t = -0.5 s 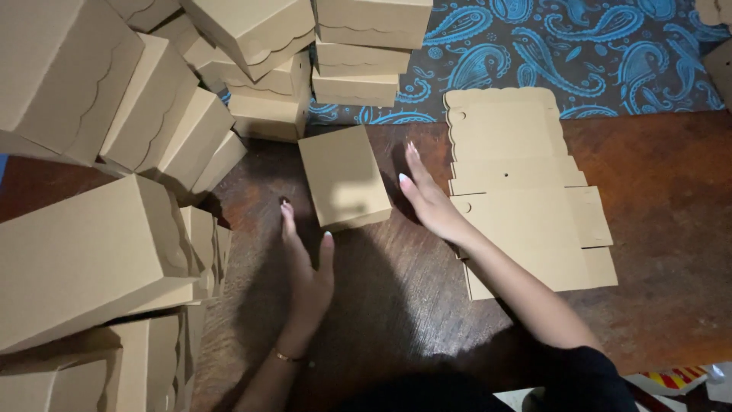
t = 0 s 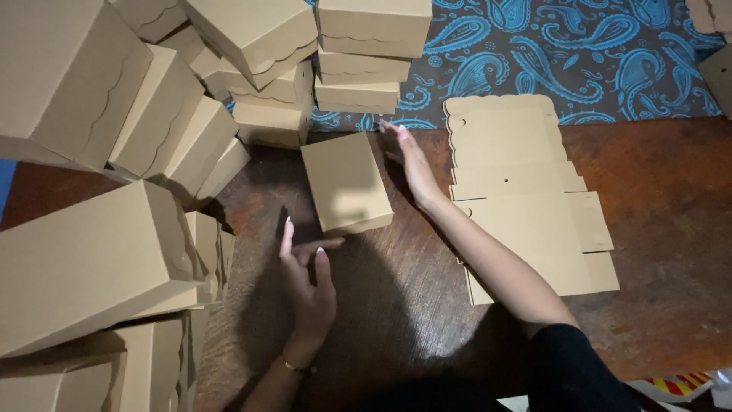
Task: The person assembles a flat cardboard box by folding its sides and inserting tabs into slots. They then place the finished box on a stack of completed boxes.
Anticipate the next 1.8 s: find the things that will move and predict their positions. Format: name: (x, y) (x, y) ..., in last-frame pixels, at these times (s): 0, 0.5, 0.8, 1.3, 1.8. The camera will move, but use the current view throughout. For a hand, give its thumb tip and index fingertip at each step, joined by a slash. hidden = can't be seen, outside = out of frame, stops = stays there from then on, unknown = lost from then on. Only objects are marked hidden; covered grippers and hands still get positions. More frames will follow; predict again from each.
folded brown cardboard box: (347, 183) (325, 218) (314, 211) (388, 241) (323, 210)
left hand: (321, 253)/(287, 224) (326, 243)/(265, 222) (291, 243)/(244, 229) (346, 272)/(326, 230) (290, 246)/(283, 228)
right hand: (403, 132)/(382, 125) (350, 178)/(351, 180) (349, 207)/(340, 167) (375, 199)/(366, 129) (373, 231)/(352, 199)

